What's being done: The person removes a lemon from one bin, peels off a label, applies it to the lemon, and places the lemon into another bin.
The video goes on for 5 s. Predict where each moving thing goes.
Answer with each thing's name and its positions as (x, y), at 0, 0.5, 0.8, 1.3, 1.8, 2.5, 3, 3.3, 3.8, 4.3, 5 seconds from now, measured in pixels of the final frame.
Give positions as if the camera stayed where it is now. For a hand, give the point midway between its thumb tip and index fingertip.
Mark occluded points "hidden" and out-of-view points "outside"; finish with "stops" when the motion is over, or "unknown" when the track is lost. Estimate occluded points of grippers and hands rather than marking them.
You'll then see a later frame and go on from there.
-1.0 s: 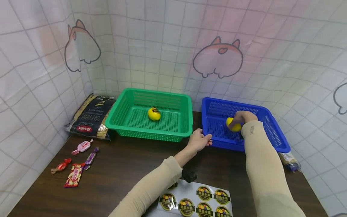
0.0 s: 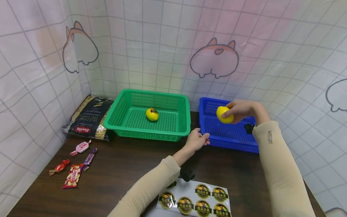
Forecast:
yellow lemon: (225, 115) (220, 122) (218, 131) (215, 144) (206, 159) (197, 165) (194, 164) (192, 164) (194, 162) stops
round black and gold sticker: (172, 184) (172, 184) (172, 184) (172, 184) (172, 184) (172, 184) (172, 184) (172, 184) (170, 181) (171, 177) (189, 160)
left hand: (204, 131) (205, 131) (204, 131) (203, 133) (201, 147) (189, 158) (178, 164) (169, 174) (168, 174) (169, 170) (186, 154)
right hand: (219, 115) (214, 123) (212, 130) (210, 145) (203, 159) (195, 163) (192, 162) (186, 164) (189, 158) stops

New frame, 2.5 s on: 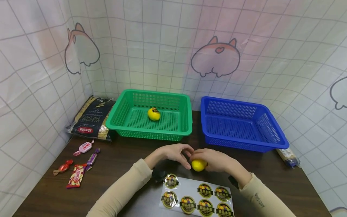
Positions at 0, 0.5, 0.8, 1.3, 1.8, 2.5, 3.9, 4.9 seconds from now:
round black and gold sticker: (171, 180) (171, 180) (171, 180) (172, 181) (173, 177) (191, 159) (201, 158) (203, 159)
left hand: (191, 158) (180, 164) (171, 173) (170, 174) (171, 170) (188, 154) (198, 152) (200, 153)
right hand: (197, 162) (194, 161) (188, 164) (191, 157) (192, 157) (193, 158) (198, 156) (199, 153)

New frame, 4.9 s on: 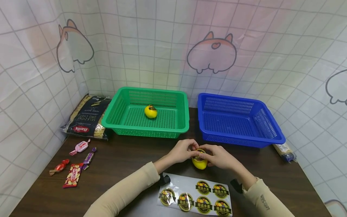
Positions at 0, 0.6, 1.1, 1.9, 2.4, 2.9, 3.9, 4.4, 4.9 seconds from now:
yellow lemon: (200, 160) (200, 161) (200, 163) (199, 163) (199, 162) (199, 162) (199, 163) (196, 159) (194, 152)
right hand: (196, 151) (197, 152) (198, 151) (198, 151) (198, 153) (199, 153) (200, 154) (199, 150) (199, 143)

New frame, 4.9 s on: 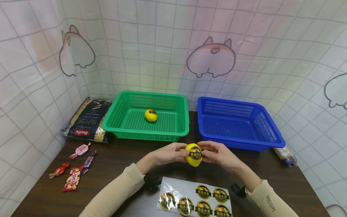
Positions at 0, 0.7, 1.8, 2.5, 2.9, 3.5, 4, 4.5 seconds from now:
yellow lemon: (194, 155) (182, 138) (165, 100) (162, 98) (162, 105) (162, 117) (162, 121) (162, 123)
round black and gold sticker: (195, 154) (184, 137) (168, 99) (166, 97) (166, 104) (166, 116) (167, 120) (166, 123)
left hand: (191, 150) (180, 133) (164, 97) (162, 96) (164, 104) (164, 114) (165, 117) (164, 121)
right hand: (199, 146) (195, 144) (189, 130) (186, 128) stops

